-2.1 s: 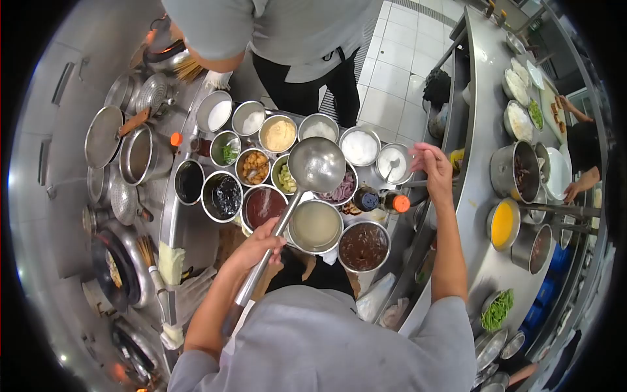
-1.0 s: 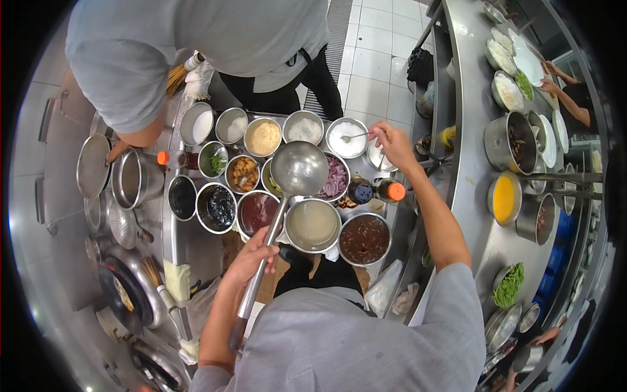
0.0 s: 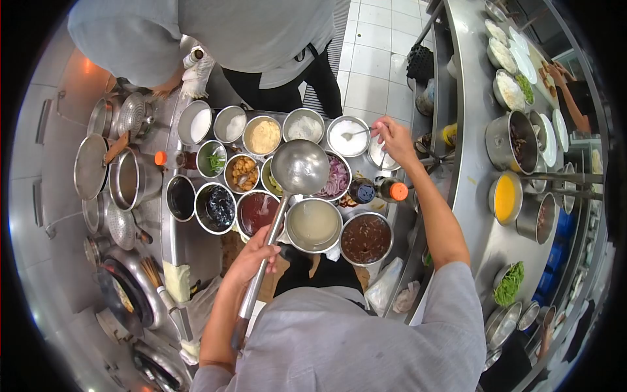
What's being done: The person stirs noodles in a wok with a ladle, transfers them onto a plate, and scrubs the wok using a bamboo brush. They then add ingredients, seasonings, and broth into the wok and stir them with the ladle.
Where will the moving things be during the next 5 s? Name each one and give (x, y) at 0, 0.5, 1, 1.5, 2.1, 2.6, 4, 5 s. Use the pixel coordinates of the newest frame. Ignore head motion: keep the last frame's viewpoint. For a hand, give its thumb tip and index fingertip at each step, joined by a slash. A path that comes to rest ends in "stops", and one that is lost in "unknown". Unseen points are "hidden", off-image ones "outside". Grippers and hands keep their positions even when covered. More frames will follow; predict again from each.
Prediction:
long-handled steel ladle: (282, 206) (283, 204) (282, 205) (282, 202) (283, 201) (281, 197) (222, 203) (221, 216)
small steel seasoning spoon: (358, 133) (357, 132) (361, 133) (361, 134) (363, 137) (351, 117) (307, 135) (307, 129)
left hand: (279, 247)/(282, 225) (280, 246)/(283, 225) (279, 244)/(282, 225) (280, 242)/(282, 223) (280, 242)/(282, 221) (276, 231)/(282, 210) (224, 242)/(230, 220) (219, 254)/(224, 232)
right hand: (380, 119)/(376, 123) (376, 122)/(372, 125) (386, 120)/(381, 123) (387, 121)/(382, 124) (392, 124)/(386, 127) (384, 102)/(377, 108) (325, 124)/(320, 123) (324, 125)/(319, 126)

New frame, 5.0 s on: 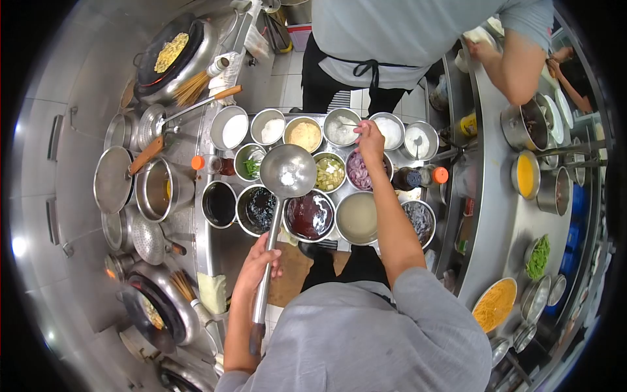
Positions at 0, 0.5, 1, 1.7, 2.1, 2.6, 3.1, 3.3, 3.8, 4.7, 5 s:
long-handled steel ladle: (277, 212) (277, 212) (280, 209) (268, 201) (239, 225) (246, 225) (247, 223) (247, 221) (252, 212) (243, 235) (243, 235)
small steel seasoning spoon: (349, 125) (348, 135) (347, 139) (329, 129) (305, 133) (303, 137) (306, 140) (308, 142) (282, 141) (267, 126) (269, 130)
left hand: (279, 250)/(279, 229) (278, 251)/(279, 229) (281, 247)/(282, 227) (273, 230)/(274, 212) (248, 259)/(249, 240) (253, 259)/(253, 241) (254, 256)/(254, 237) (254, 254)/(254, 236) (259, 237)/(259, 221) (252, 269)/(250, 249) (251, 268)/(250, 249)
right hand: (365, 121)/(359, 122) (365, 129)/(360, 130) (372, 136)/(364, 137) (349, 129)/(341, 128) (317, 125)/(314, 128) (317, 124)/(313, 126) (325, 126)/(320, 130) (329, 129)/(324, 132) (317, 122)/(310, 126) (279, 111)/(276, 115) (280, 115)/(278, 119)

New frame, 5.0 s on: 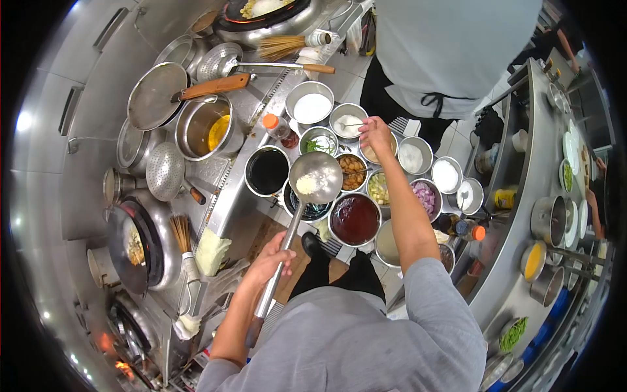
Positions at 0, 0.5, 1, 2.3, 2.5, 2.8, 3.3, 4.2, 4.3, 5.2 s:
long-handled steel ladle: (297, 215) (295, 209) (290, 196) (132, 290) (129, 264) (125, 278) (124, 263) (125, 286) (125, 294) (127, 262)
left hand: (294, 251)/(295, 231) (295, 241)/(296, 223) (287, 213)/(298, 201) (157, 320)/(159, 306) (182, 347)/(188, 346) (193, 366)/(190, 364) (178, 355)/(174, 352) (170, 360)/(166, 357) (171, 359)/(166, 356) (169, 348)/(164, 344)
right hand: (369, 117)/(363, 119) (381, 126)/(373, 126) (400, 154)/(393, 148) (158, 307)/(158, 300) (152, 276)/(144, 263) (139, 289)/(139, 279) (146, 280)/(138, 265) (144, 287)/(130, 281) (147, 298)/(132, 293) (153, 282)/(143, 267)

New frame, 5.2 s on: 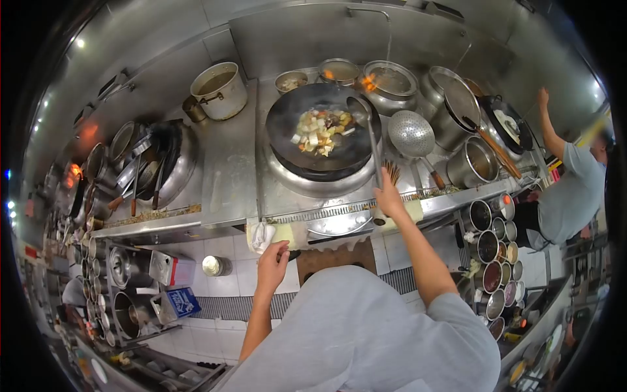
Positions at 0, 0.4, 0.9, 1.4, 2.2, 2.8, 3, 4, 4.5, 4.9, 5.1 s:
long-handled steel ladle: (373, 142) (362, 130) (323, 159) (333, 150) (377, 159) (408, 121) (416, 106) (425, 106) (416, 173) (362, 208) (346, 221)
left hand: (287, 250)/(286, 240) (279, 257)/(277, 254) (272, 251)/(270, 242) (265, 252)/(264, 243) (291, 224)/(292, 216) (325, 183)/(323, 166) (310, 197)/(305, 177) (306, 253)/(304, 243) (304, 246)/(309, 235) (306, 235)/(309, 222) (318, 206)/(319, 190)
right hand: (377, 185)/(385, 165) (368, 165)/(375, 145) (346, 162)/(344, 161) (372, 190)/(362, 166) (432, 193)/(420, 167) (423, 166)/(419, 157) (423, 139)/(423, 137) (426, 119)/(428, 121) (428, 195)/(426, 196) (392, 248)/(382, 243) (372, 271)/(367, 262)

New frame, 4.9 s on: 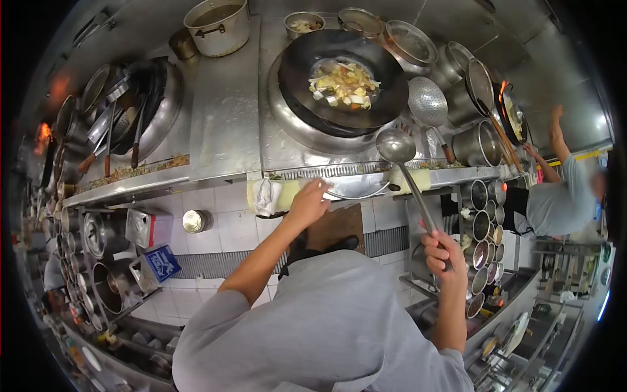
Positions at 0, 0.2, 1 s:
long-handled steel ladle: (409, 180) (393, 193) (442, 139)
left hand: (328, 199)/(332, 184) (336, 164)/(337, 147) (216, 219)/(202, 212)
right hand: (437, 227)/(426, 221) (419, 250)/(411, 240) (440, 179)/(447, 164)

